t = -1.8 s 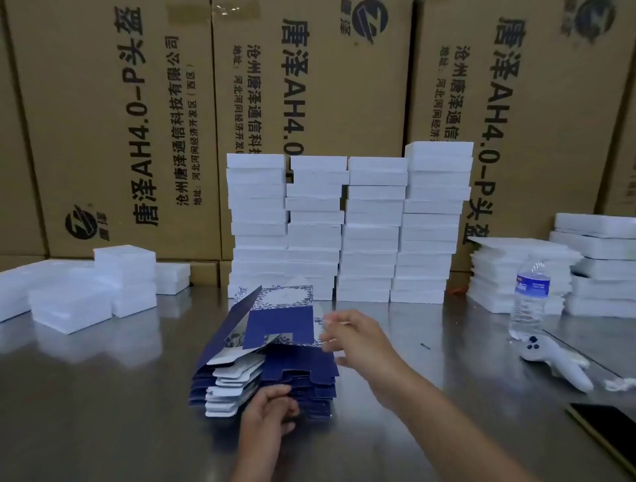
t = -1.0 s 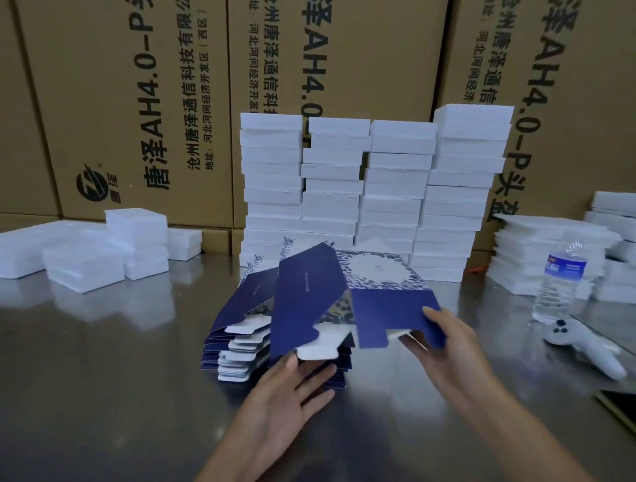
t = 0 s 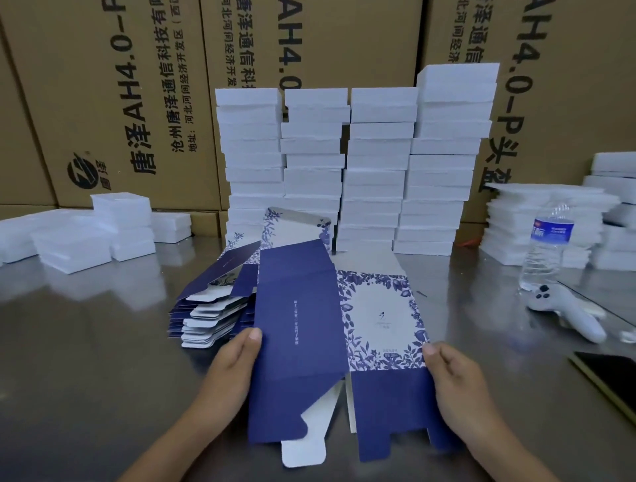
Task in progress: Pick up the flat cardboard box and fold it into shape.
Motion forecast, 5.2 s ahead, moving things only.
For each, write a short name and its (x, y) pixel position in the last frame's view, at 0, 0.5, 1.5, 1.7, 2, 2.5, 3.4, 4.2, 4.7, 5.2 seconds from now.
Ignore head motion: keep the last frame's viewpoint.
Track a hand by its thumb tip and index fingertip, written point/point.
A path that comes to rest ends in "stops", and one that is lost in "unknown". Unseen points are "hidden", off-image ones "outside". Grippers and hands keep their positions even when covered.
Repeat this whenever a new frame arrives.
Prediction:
blue floral cardboard box: (340, 333) (361, 328) (354, 354) (344, 360) (353, 372) (356, 376) (347, 361) (385, 346) (401, 363) (358, 356)
left hand: (261, 328)/(278, 346) (284, 310)/(293, 330) (270, 314)/(282, 335) (262, 308)/(275, 328) (272, 314)/(275, 339) (274, 317)/(297, 332) (258, 296)/(291, 306) (325, 332)/(317, 296) (337, 356)/(324, 303) (304, 336)/(284, 287)
right hand: (421, 341)/(424, 370) (444, 331)/(423, 338) (438, 331)/(428, 355) (426, 332)/(421, 357) (440, 329)/(430, 354) (437, 331)/(423, 353) (415, 342)/(407, 351) unknown

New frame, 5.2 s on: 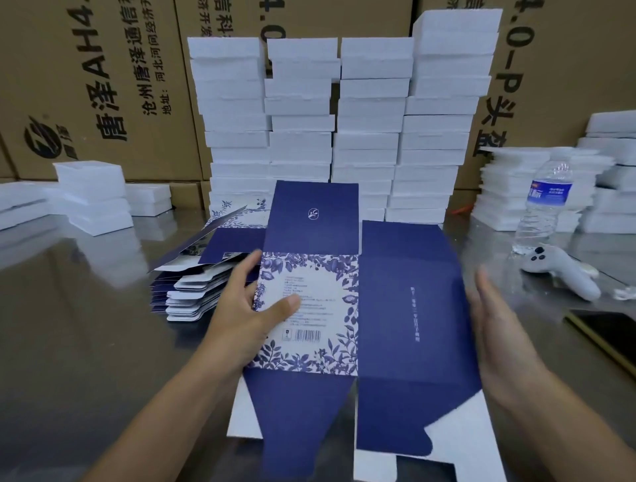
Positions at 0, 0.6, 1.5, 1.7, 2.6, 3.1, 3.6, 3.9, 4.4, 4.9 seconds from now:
blue floral cardboard box: (360, 320) (356, 341) (349, 310) (347, 308) (354, 279) (356, 257) (347, 263) (343, 278) (363, 288) (341, 285)
left hand: (300, 301)/(276, 251) (261, 274)/(266, 305) (248, 275)/(268, 294) (248, 272)/(267, 294) (258, 275)/(285, 288) (261, 272)/(292, 281) (267, 273)/(290, 273) (274, 280)/(301, 285) (299, 335)/(318, 299) (328, 337)/(315, 305)
right hand: (469, 262)/(414, 273) (437, 287)/(415, 301) (435, 289)/(423, 316) (435, 290)/(432, 324) (442, 294)/(423, 307) (437, 286)/(414, 304) (426, 305)/(420, 302) (392, 341)/(391, 297) (399, 320)/(397, 280) (390, 326)/(381, 327)

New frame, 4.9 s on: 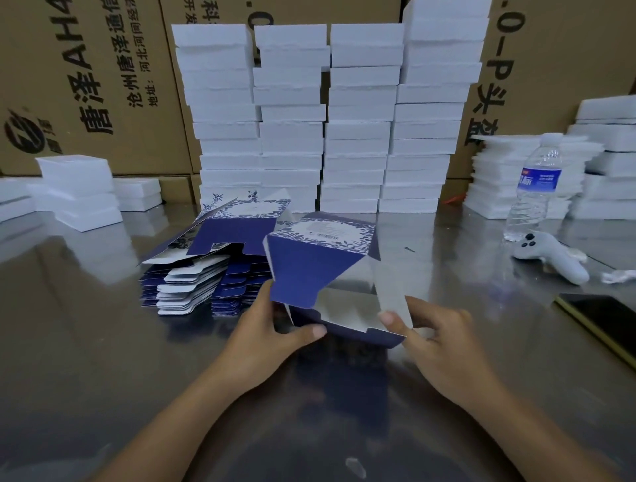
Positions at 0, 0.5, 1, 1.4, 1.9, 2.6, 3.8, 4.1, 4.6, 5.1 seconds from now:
blue floral cardboard box: (333, 273) (346, 281) (351, 273) (362, 261) (358, 251) (366, 247) (368, 274) (375, 280) (376, 284) (368, 285)
left hand: (321, 326)/(308, 295) (317, 298)/(303, 262) (307, 295)/(302, 281) (338, 305)/(347, 315) (356, 305)/(355, 304) (369, 308)/(359, 305) (340, 288)/(322, 243) (379, 304)/(323, 226) (387, 328)/(350, 254) (387, 308)/(343, 259)
right hand: (382, 312)/(373, 314) (408, 288)/(403, 303) (379, 300)/(398, 351) (402, 290)/(412, 322) (384, 294)/(393, 326) (374, 309)/(373, 338) (373, 319)/(415, 238) (417, 326)/(413, 236) (430, 269)/(414, 249) (425, 284)/(412, 261)

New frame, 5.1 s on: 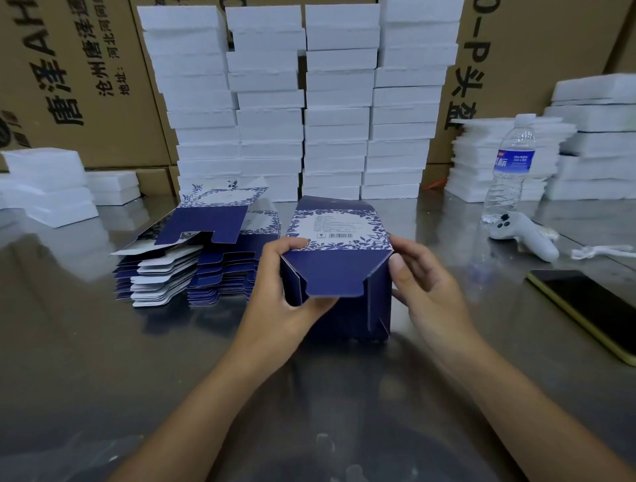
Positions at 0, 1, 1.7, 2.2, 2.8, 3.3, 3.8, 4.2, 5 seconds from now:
blue floral cardboard box: (338, 266) (337, 266) (332, 265) (330, 264) (332, 263) (359, 265) (359, 273) (357, 276) (355, 275)
left hand: (352, 287)/(313, 241) (315, 262)/(311, 247) (307, 240)/(299, 242) (292, 247)/(291, 239) (291, 251)/(292, 237) (356, 299)/(327, 239) (340, 288)/(311, 269) (327, 272)/(302, 286) (311, 262)/(291, 291)
right hand: (392, 263)/(383, 242) (374, 285)/(400, 306) (362, 298)/(390, 320) (362, 311)/(392, 330) (360, 322)/(389, 336) (382, 286)/(391, 248) (407, 248)/(391, 251) (407, 247)/(391, 258) (401, 249)/(381, 249)

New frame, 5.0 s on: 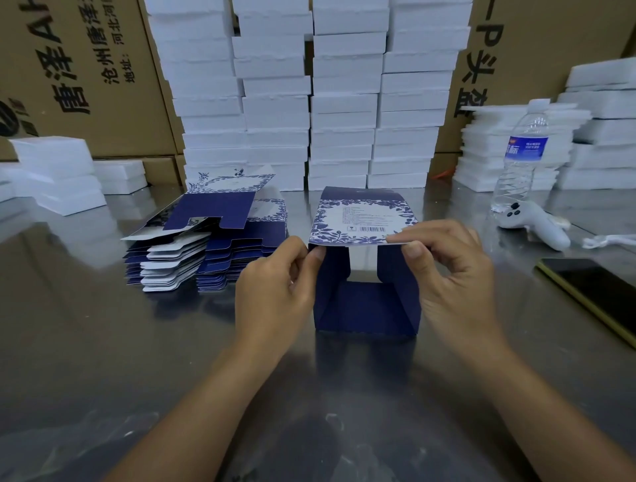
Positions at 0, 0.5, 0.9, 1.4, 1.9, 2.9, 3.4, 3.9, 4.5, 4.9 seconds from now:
left hand: (319, 246)/(300, 275) (333, 269)/(299, 298) (334, 283)/(308, 305) (334, 289)/(313, 304) (335, 303)/(308, 321) (331, 253)/(322, 204) (350, 263)/(344, 244) (356, 252)/(356, 252) (347, 249)/(348, 249) (341, 249)/(343, 248)
right hand: (413, 230)/(392, 231) (418, 231)/(396, 231) (419, 229)/(395, 231) (419, 229)/(395, 230) (417, 229)/(397, 230) (397, 250)/(395, 224) (372, 258)/(378, 246) (374, 253)/(378, 249) (385, 251)/(382, 242) (399, 244)/(395, 237)

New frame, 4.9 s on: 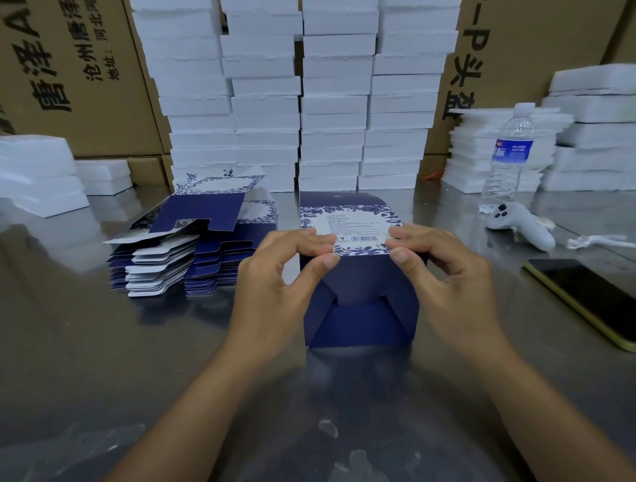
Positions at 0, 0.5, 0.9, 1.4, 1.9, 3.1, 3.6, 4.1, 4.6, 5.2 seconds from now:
blue floral cardboard box: (358, 266) (357, 264) (355, 262) (355, 264) (351, 264) (358, 232) (373, 248) (342, 224) (349, 210) (346, 212)
left hand: (333, 253)/(336, 252) (309, 241)/(305, 256) (326, 267)/(314, 239) (324, 262)/(310, 243) (318, 252)/(306, 233) (266, 247)/(291, 252) (308, 232)/(288, 193) (369, 288)/(316, 201) (366, 300)/(322, 221) (360, 291)/(312, 209)
right hand: (392, 247)/(388, 241) (403, 243)/(391, 234) (396, 244)/(402, 236) (374, 270)/(403, 240) (413, 236)/(408, 230) (389, 259)/(419, 206) (363, 268)/(397, 226) (346, 284)/(366, 291) (361, 282)/(330, 254) (353, 272)/(352, 255)

